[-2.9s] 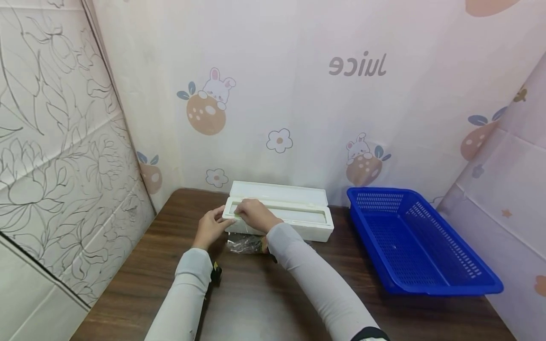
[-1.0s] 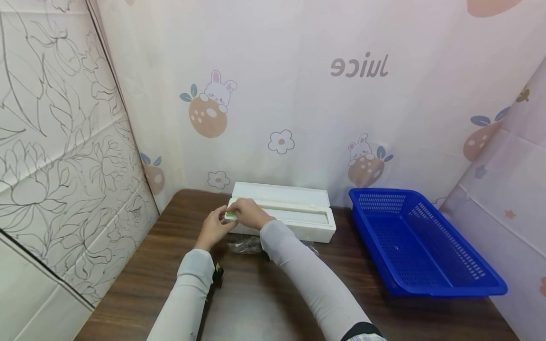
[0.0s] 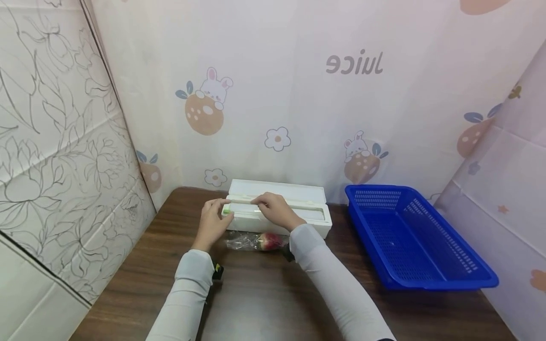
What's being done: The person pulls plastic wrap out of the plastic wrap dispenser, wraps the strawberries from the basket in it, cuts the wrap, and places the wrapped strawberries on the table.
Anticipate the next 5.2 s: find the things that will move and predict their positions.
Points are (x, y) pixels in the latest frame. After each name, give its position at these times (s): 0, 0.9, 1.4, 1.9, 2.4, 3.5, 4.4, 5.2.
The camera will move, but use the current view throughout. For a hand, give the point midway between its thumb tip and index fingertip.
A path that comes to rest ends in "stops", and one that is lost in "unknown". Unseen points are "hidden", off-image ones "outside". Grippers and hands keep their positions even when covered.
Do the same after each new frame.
red strawberry in clear plastic wrap: (270, 242) (272, 243) (272, 244) (272, 248) (273, 257) (276, 261) (278, 255) (277, 262)
left hand: (239, 208) (273, 240) (274, 245) (274, 252) (277, 259) (279, 255) stops
right hand: (262, 203) (286, 238) (281, 244) (282, 250) (284, 257) (289, 256) (283, 256) (282, 261)

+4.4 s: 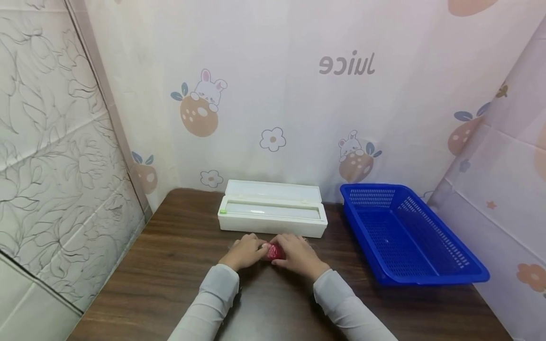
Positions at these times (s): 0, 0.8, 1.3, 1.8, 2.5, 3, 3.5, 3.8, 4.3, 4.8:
left hand: (276, 248) (275, 251) (277, 252) (279, 250) (281, 249) (278, 250) (279, 259) (278, 258) (279, 251) (283, 244)
right hand: (279, 254) (278, 259) (280, 256) (281, 248) (284, 251) (283, 251) (283, 254) (283, 249) (286, 245) (292, 240)

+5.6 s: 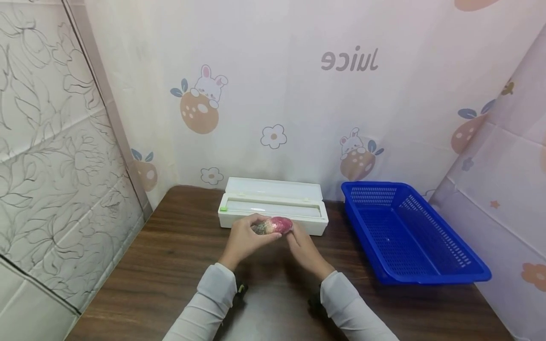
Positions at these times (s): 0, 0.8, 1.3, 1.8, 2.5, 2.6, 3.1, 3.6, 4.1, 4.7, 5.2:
left hand: (283, 229) (287, 228) (289, 227) (291, 228) (283, 223) (283, 222) (283, 224) (282, 221) (273, 215) (274, 220) (266, 231)
right hand: (292, 225) (283, 232) (283, 238) (280, 240) (294, 235) (291, 237) (297, 221) (292, 225) (297, 220) stops

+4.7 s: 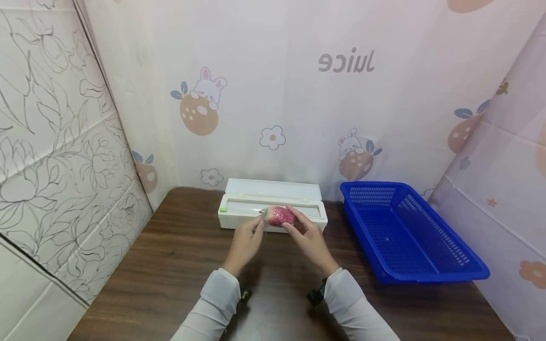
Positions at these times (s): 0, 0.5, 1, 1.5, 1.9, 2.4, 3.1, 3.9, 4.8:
red strawberry in clear plastic wrap: (278, 216) (278, 218) (277, 221) (272, 221) (276, 223) (271, 226) (271, 230) stops
left hand: (274, 219) (266, 231) (276, 231) (282, 226) (273, 226) (277, 232) stops
right hand: (295, 216) (294, 218) (292, 221) (287, 220) (290, 222) (286, 226) (285, 221) (284, 229) (288, 232)

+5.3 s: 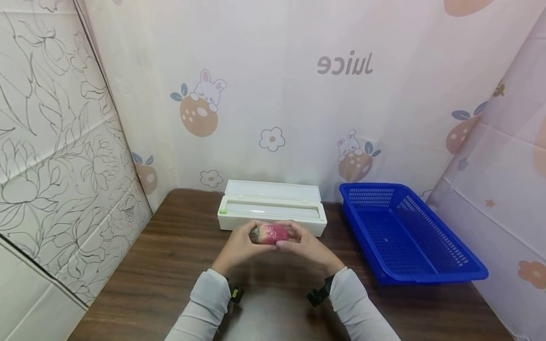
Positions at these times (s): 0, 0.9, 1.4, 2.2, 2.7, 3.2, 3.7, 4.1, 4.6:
red strawberry in clear plastic wrap: (270, 234) (274, 235) (275, 234) (276, 236) (272, 242) (271, 254) (268, 266) stops
left hand: (280, 238) (278, 237) (272, 236) (273, 239) (274, 246) (273, 257) (271, 268) stops
right hand: (285, 235) (289, 235) (291, 234) (291, 235) (287, 244) (285, 257) (282, 269) stops

